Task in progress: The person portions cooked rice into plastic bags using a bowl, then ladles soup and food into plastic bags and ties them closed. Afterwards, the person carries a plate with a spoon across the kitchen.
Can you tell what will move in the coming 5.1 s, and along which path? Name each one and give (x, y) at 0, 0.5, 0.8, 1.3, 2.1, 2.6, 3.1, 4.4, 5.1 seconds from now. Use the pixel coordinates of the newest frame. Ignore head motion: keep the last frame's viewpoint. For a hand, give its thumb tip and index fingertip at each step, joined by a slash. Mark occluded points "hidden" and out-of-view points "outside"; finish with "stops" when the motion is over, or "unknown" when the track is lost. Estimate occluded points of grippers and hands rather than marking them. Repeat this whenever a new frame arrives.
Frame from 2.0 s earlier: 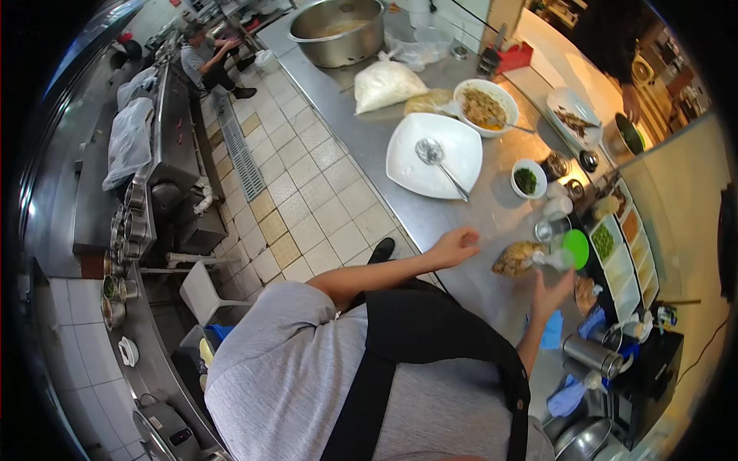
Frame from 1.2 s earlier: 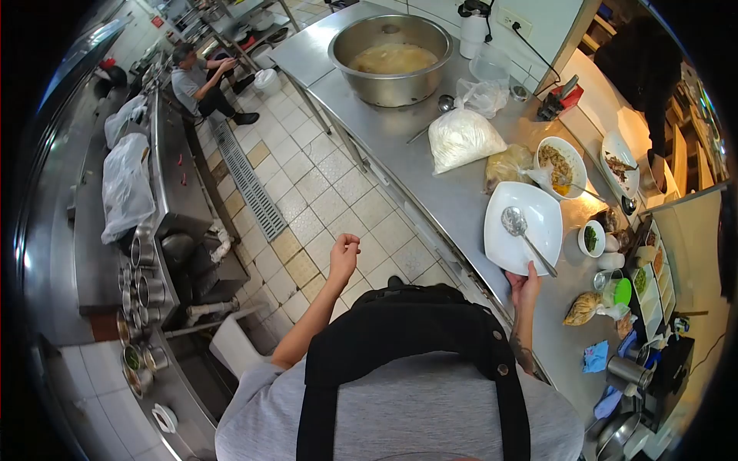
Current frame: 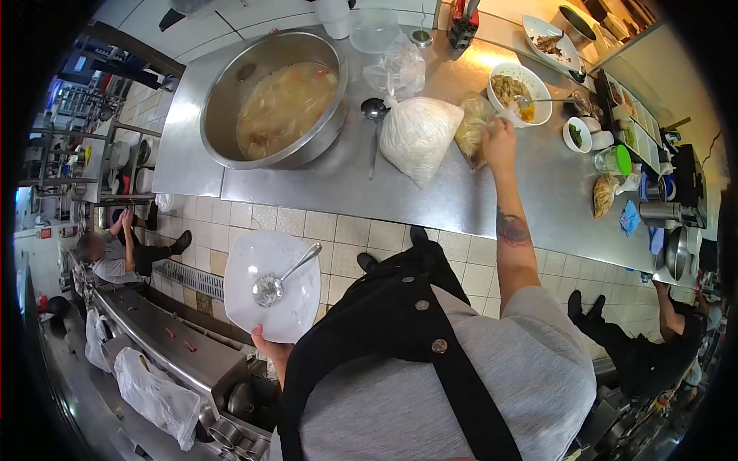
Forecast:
white square plate with spoon: (272, 285) (254, 276) (262, 263) (280, 246) (241, 266) (169, 276) (129, 231) (124, 102) (134, 93)
bag of white rice: (419, 136) (413, 142) (417, 141) (500, 191) (580, 191) (244, 272) hidden hidden hidden
left hand: (259, 328)/(262, 307) (254, 324)/(254, 303) (258, 314)/(256, 305) (266, 299)/(268, 276) (240, 314)/(233, 290) (165, 314)/(166, 298) (122, 259)/(127, 247) (111, 114)/(120, 109) (131, 87)/(136, 90)
right hand: (488, 126)/(494, 117) (407, 121)/(421, 98) (397, 131)/(407, 122) (537, 168)/(532, 182) (589, 152)/(611, 161) (196, 159)/(201, 153) (137, 172)/(143, 179) (127, 105)/(132, 104) (126, 111)/(134, 109)

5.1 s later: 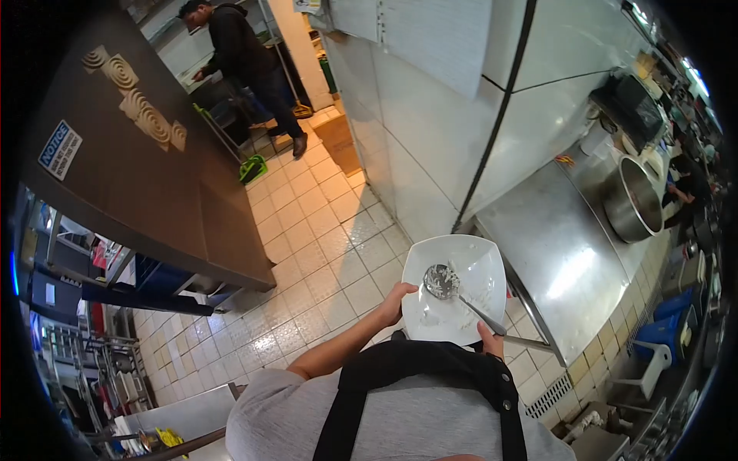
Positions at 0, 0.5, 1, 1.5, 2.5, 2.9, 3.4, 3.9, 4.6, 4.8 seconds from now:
white square plate with spoon: (453, 289) (402, 282) (249, 237) (217, 202) (207, 94) (218, 78) (229, 73) hidden hidden hidden
left hand: (413, 288)/(426, 289) (365, 293)/(382, 294) (190, 271)/(189, 275) (172, 258)/(169, 264) (177, 140)/(175, 138) (188, 150)/(186, 147) (212, 133)/(212, 134) (250, 111)/(252, 113) (289, 125)/(295, 126) (289, 136)/(294, 137)
right hand: (480, 323)/(482, 312) (439, 304)/(441, 293) (269, 237)/(272, 237) (232, 192)/(234, 196) (215, 93)/(216, 94) (224, 77)/(225, 78) (232, 75)/(233, 77) (213, 95)/(212, 95) (233, 146)/(232, 147) (234, 162)/(232, 164)

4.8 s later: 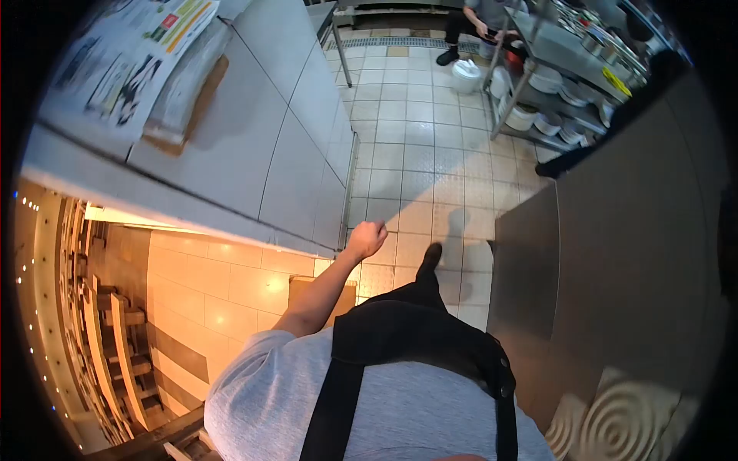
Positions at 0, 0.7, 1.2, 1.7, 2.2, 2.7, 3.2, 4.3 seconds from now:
crumpled clear plastic bag: hidden hidden hidden hidden hidden (193, 56) (193, 56) (170, 59)
left hand: (382, 230)/(377, 230) (356, 171)/(357, 179) (344, 9)/(341, 7) (322, 4)/(321, 4) outside (261, 2)/(261, 2) (221, 14)/(220, 14) (171, 56)/(174, 60)
right hand: (495, 347)/(499, 350) (449, 62)/(452, 68) (463, 42)/(466, 45) outside outside outside (263, 14)/(265, 14) (195, 42)/(198, 43)

